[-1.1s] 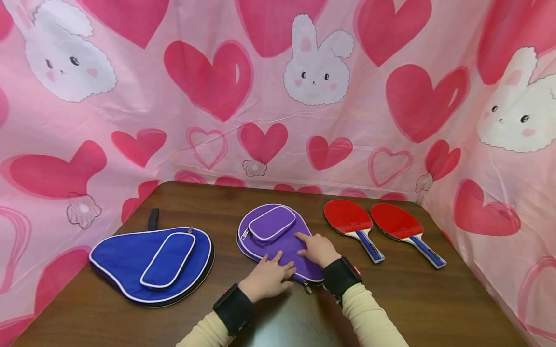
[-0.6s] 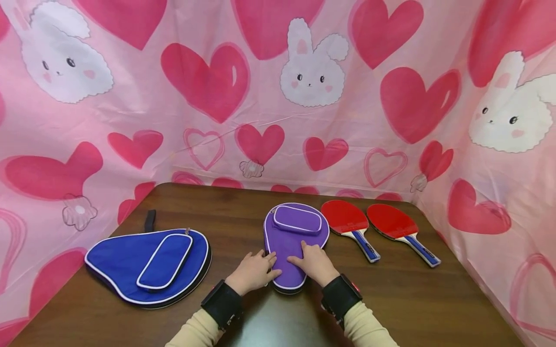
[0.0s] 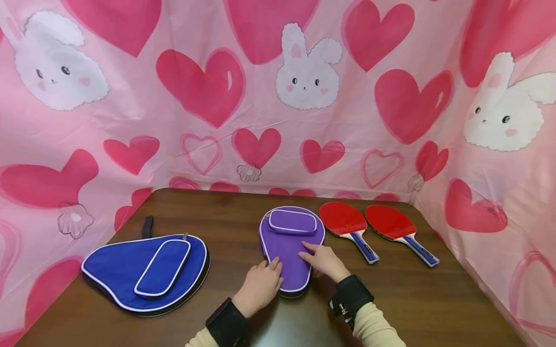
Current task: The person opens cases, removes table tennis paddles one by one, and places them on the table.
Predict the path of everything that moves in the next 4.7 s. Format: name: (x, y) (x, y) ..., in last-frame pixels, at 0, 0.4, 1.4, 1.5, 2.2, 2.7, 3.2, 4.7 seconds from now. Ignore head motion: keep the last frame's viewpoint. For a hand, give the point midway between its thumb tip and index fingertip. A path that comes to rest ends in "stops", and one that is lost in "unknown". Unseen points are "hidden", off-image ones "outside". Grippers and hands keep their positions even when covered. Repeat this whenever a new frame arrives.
purple paddle case: (291, 246) (292, 245) (263, 248) (262, 248) stops
red paddle with orange handle: hidden hidden (297, 236) (297, 236) (297, 236) (296, 235) (297, 234) (389, 258)
left hand: (281, 276) (296, 285) (215, 212) (208, 220) (197, 243) (244, 257) (259, 281) (259, 282)
right hand: (298, 251) (316, 245) (235, 289) (235, 296) (236, 308) (286, 247) (291, 258) (396, 277)

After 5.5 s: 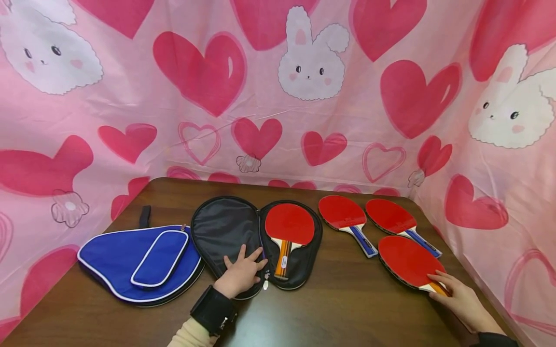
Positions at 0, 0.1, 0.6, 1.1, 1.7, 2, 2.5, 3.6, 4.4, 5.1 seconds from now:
red paddle with orange handle: (288, 231) (288, 231) (288, 231) (288, 231) (288, 231) (288, 231) (288, 231) (310, 228) (349, 264) (354, 268)
right hand: (428, 288) (428, 288) (430, 289) (412, 257) (293, 231) (270, 239) (273, 244) (305, 247) (349, 287) (359, 289)

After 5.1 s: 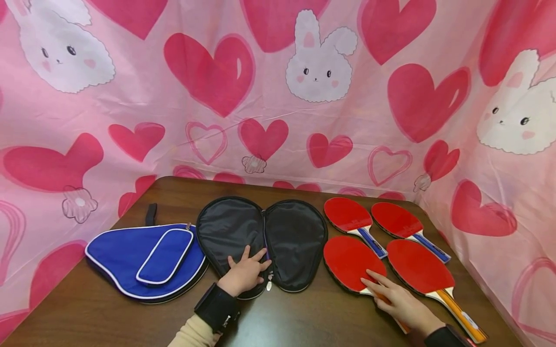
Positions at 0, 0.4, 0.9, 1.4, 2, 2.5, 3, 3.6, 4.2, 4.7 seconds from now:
purple paddle case: (263, 244) (263, 244) (263, 244) (263, 244) (263, 245) (266, 238) (282, 236) (284, 241) (283, 240) (280, 243)
left hand: (262, 276) (262, 275) (262, 275) (254, 264) (209, 249) (231, 252) (274, 270) (281, 275) (272, 276) (245, 270)
right hand: (363, 292) (369, 299) (369, 298) (329, 270) (306, 275) (301, 273) (293, 272) unknown

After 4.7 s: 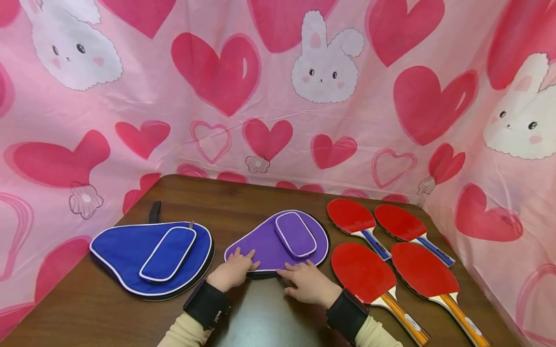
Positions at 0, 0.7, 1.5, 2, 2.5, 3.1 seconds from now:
purple paddle case: (282, 243) (282, 250) (280, 248) (270, 233) (248, 217) (217, 203)
left hand: (248, 269) (237, 254) (294, 292) (270, 271) (250, 248) (225, 226)
right hand: (276, 287) (253, 305) (300, 291) (270, 284) (264, 289) (263, 308)

